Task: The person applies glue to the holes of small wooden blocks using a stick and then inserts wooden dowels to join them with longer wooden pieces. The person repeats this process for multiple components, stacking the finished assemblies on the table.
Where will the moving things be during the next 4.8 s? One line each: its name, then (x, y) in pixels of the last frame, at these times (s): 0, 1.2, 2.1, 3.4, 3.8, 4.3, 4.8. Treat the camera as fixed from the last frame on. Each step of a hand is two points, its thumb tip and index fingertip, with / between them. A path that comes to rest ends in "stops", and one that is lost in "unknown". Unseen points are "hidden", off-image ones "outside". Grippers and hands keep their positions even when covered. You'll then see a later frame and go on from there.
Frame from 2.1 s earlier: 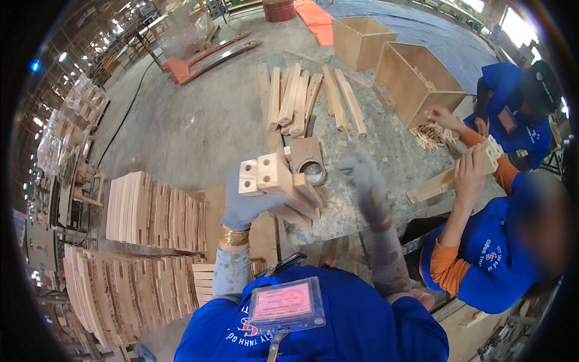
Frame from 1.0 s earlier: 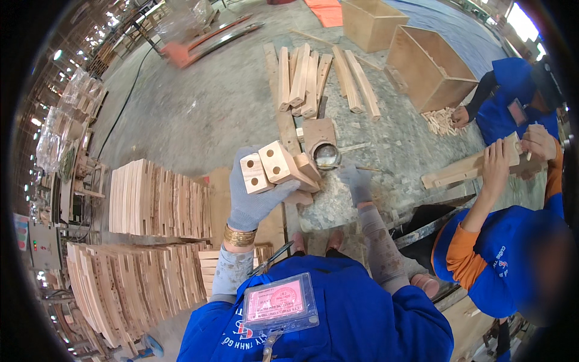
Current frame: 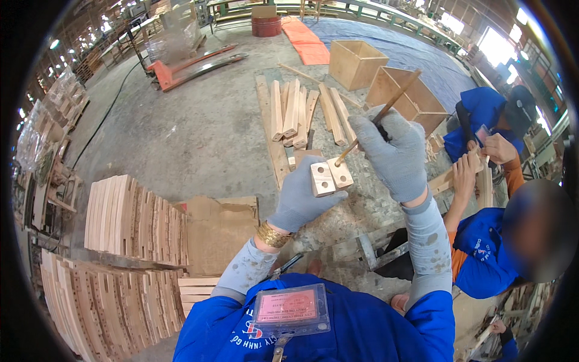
bundle of drilled wooden pieces: (330, 178) (334, 170) (308, 177) (195, 226) (204, 227) (219, 220) (205, 218)
thin glue stick: (378, 117) (382, 122) (365, 145) (346, 191) (344, 191) (340, 189) hidden
left hand: (344, 194)/(324, 164) (349, 187)/(332, 157) (315, 181)/(297, 155) (149, 222)/(142, 217) (167, 219)/(168, 213) (185, 209)/(180, 202) (184, 202)/(172, 206)
right hand: (355, 123)/(365, 132) (359, 139)/(373, 145) (359, 146)/(362, 155) (332, 192)/(330, 188) (332, 191)/(329, 188) (335, 190)/(331, 186) (333, 183)/(333, 181)

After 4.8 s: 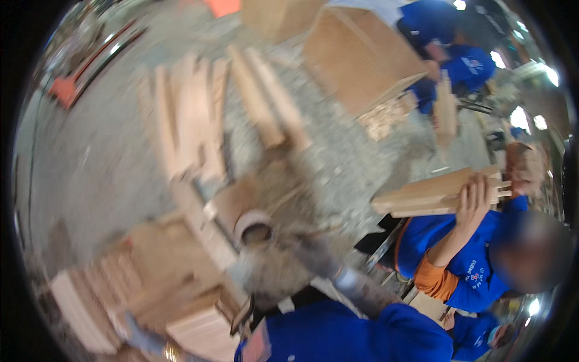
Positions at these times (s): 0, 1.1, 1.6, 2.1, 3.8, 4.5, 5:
bundle of drilled wooden pieces: (154, 306) outside (300, 348) (328, 339) (294, 354) hidden (177, 283)
thin glue stick: hidden (294, 228) (468, 332) outside hidden outside (343, 313)
left hand: (126, 311)/(119, 309) outside (326, 346)/(290, 346) (341, 338)/(318, 339) (331, 354)/(287, 343) unknown
right hand: (284, 242)/(282, 234) (281, 229)/(276, 230) (485, 334)/(474, 322) outside (400, 349)/(417, 336) unknown

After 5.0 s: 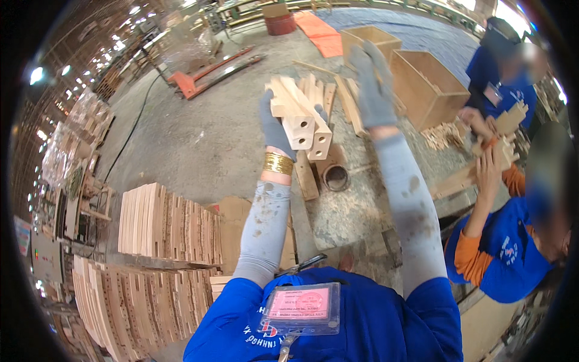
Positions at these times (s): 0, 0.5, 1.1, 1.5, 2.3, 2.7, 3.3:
bundle of drilled wooden pieces: (300, 118) (278, 142) (276, 188) (287, 187) (294, 185) stops
thin glue stick: (370, 154) (366, 158) (355, 174) (364, 179) (364, 171) (375, 167) (363, 177)
left hand: (269, 92)/(300, 87) (250, 129)/(267, 122) (247, 178)/(264, 171) (259, 178)/(277, 173) (273, 171)/(295, 167) (272, 171)/(294, 167) (271, 168)/(297, 163)
right hand: (359, 58)/(361, 48) (361, 155)/(361, 159) (345, 180)/(348, 178) (372, 178)/(364, 180) (351, 171)/(351, 174) (369, 162)/(365, 165) (344, 179)/(345, 178)

